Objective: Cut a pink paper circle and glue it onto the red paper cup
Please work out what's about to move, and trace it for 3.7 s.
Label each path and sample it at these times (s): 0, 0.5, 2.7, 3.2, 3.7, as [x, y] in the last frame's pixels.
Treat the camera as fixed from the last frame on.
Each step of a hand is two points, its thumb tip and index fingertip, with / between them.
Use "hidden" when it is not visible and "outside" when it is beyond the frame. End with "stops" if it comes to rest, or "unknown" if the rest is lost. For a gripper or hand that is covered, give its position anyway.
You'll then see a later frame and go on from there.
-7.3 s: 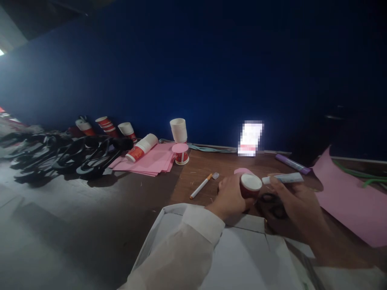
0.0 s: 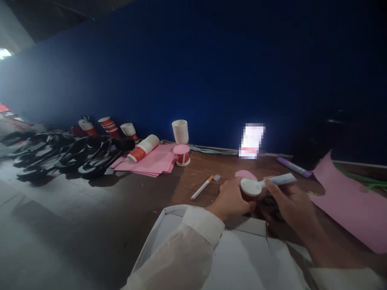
white glue tube: [279, 180] [278, 181] [283, 182] [283, 185] [286, 185]

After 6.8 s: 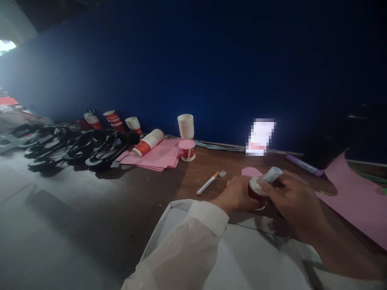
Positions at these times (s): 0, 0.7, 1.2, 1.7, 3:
white glue tube: hidden [281, 177] [273, 176] [316, 177] [304, 182]
small clear glue cap: [223, 173] [223, 173] [223, 173] [223, 173] [279, 177]

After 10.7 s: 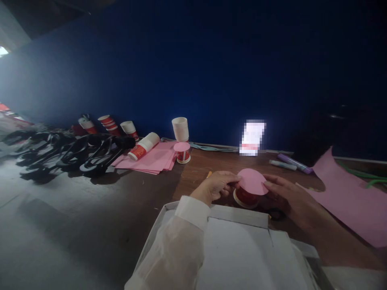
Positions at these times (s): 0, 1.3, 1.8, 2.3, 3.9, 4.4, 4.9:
left hand: [244, 177]/[237, 181] [248, 178]/[236, 181] [251, 182]/[239, 184] [252, 180]/[238, 184] [249, 182]/[235, 183] [249, 180]/[237, 184] [246, 179]/[236, 183]

